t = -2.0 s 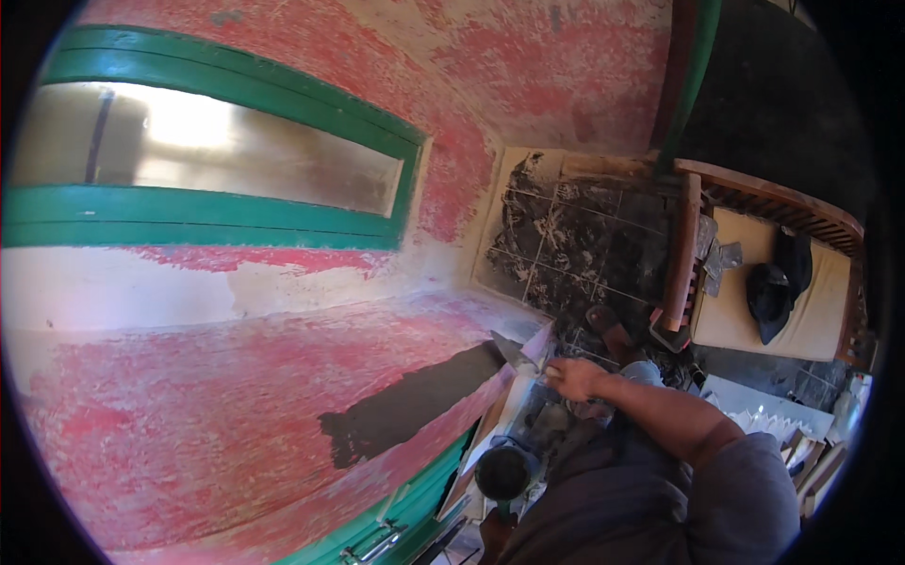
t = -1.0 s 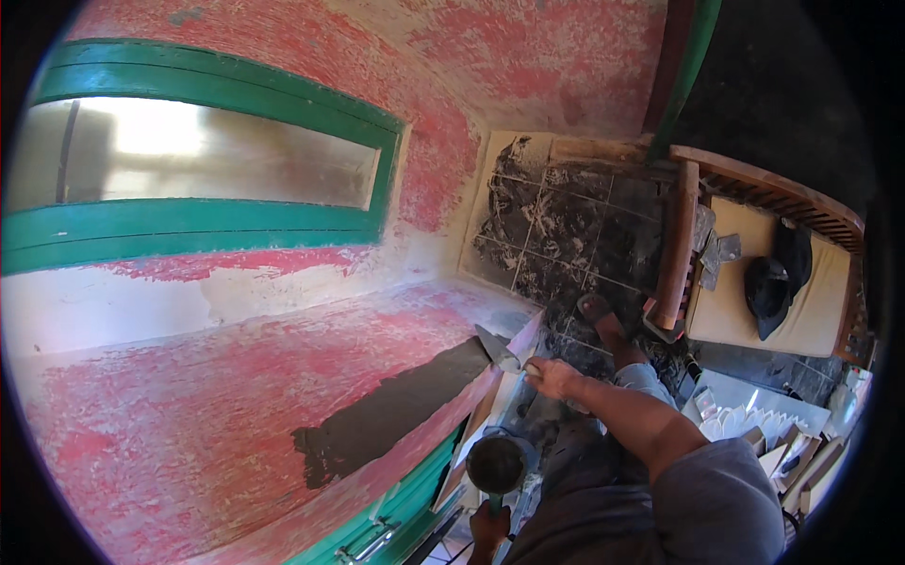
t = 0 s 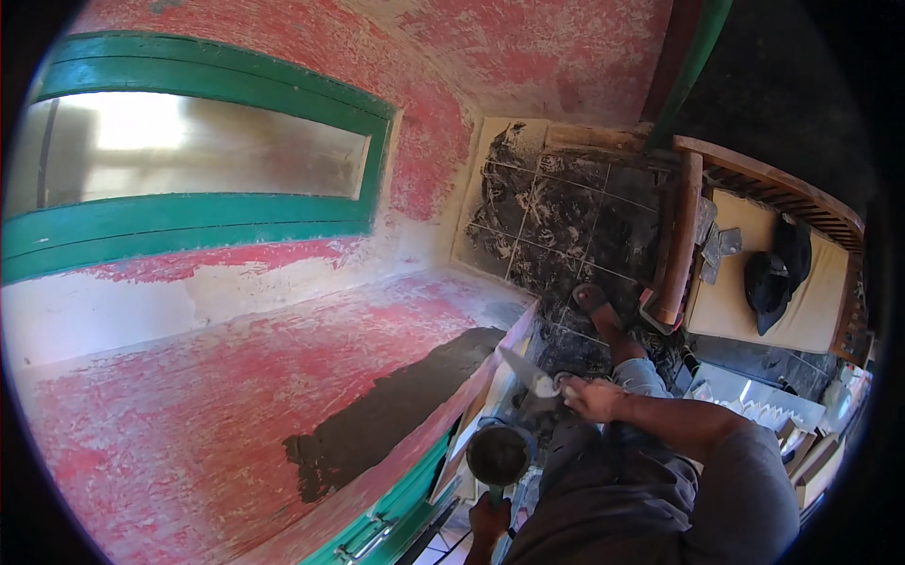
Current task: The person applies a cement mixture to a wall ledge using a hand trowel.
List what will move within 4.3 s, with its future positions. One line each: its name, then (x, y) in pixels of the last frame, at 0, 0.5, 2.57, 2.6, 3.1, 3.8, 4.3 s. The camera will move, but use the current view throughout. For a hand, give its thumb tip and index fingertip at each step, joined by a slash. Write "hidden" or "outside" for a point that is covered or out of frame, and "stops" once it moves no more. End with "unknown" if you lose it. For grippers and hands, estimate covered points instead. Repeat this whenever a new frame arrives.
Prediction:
pointed metal hand trowel: (537, 381) (574, 426) (528, 386) (525, 382) (520, 400) (520, 400) (497, 391)
teal plastic dipper of cement: (498, 456) (513, 424) (491, 447) (492, 446) (501, 450) (502, 444) (507, 445)
left hand: (507, 500)/(499, 502) (519, 467)/(507, 468) (500, 488)/(485, 490) (501, 488)/(486, 490) (508, 491)/(494, 495) stops
right hand: (565, 401)/(564, 381) (608, 420)/(606, 399) (559, 412)/(562, 394) (557, 407)/(562, 388) (563, 416)/(560, 399) (559, 418)/(559, 401) (540, 410)/(540, 392)

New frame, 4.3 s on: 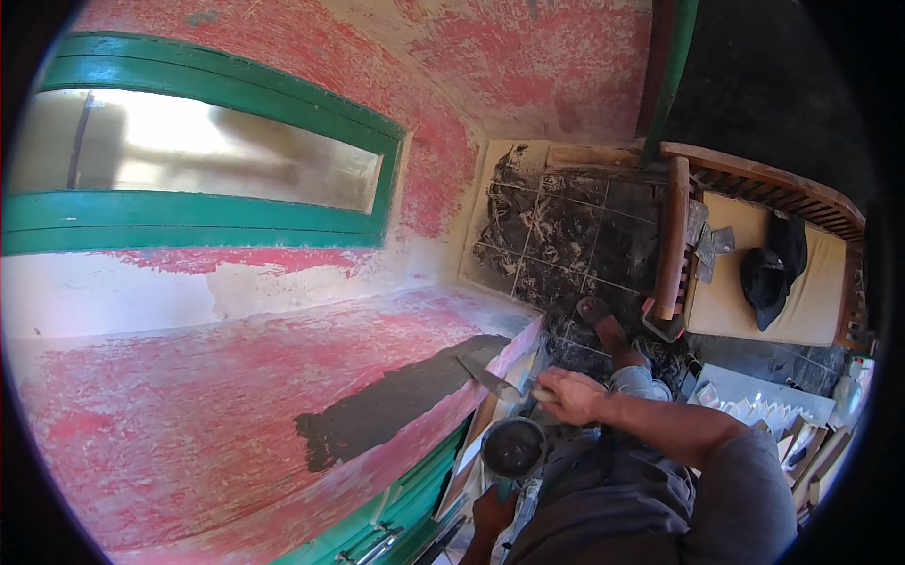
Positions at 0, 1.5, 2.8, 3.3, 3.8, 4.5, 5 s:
pointed metal hand trowel: (502, 388) (460, 425) (473, 392) (391, 462) (511, 354) (503, 366) (501, 391)
teal plastic dipper of cement: (513, 449) (504, 451) (509, 438) (499, 450) (509, 446) (521, 440) (524, 420)
left hand: (520, 491)/(504, 495) (514, 487)/(502, 487) (519, 477)/(509, 480) (519, 477)/(510, 477) (521, 485)/(510, 487) (521, 470)/(513, 470) (523, 459)/(517, 460)
right hand: (544, 406)/(543, 389) (520, 447)/(515, 423) (518, 401)/(513, 384) (471, 484)/(461, 448) (537, 384)/(547, 367) (538, 375)/(538, 370) (544, 401)/(537, 386)

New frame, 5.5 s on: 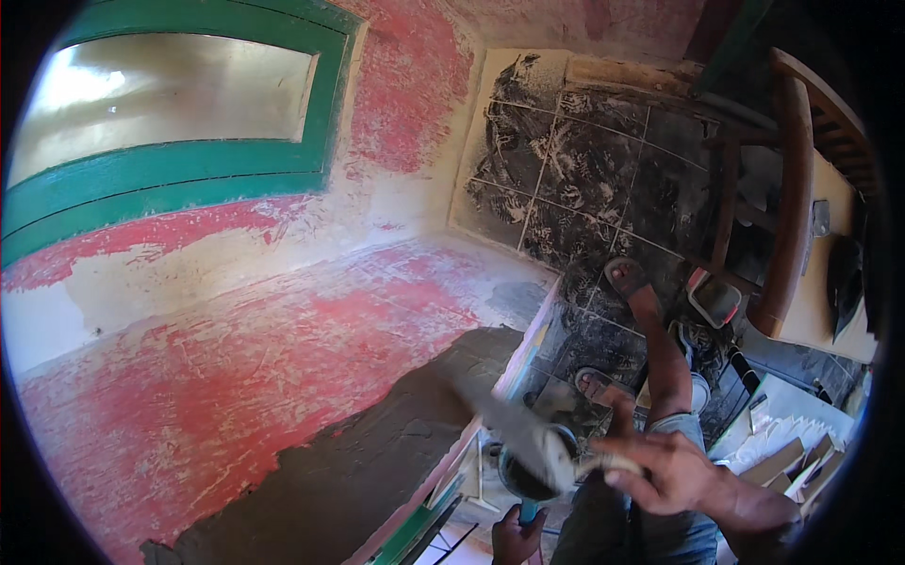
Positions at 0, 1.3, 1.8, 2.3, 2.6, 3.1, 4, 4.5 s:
pointed metal hand trowel: (534, 446) (501, 462) (519, 430) (498, 427) (573, 448) (604, 462) (597, 471) (555, 417)
teal plastic dipper of cement: (534, 470) (544, 465) (536, 462) (539, 460) (535, 461) (561, 424) (566, 424) (568, 438)
left hand: (542, 509)/(534, 507) (548, 511)/(539, 506) (540, 509)/(529, 504) (546, 505)/(538, 501) (550, 505)/(536, 508) (552, 476)/(533, 478) (546, 476)/(528, 475) (559, 483)/(539, 485)
right hand: (611, 483)/(600, 443) (576, 493)/(561, 451) (605, 475)/(587, 431) (543, 484)/(547, 442) (615, 504)/(625, 458) (663, 469)/(662, 446) (667, 482)/(652, 471) (598, 465)/(597, 434)

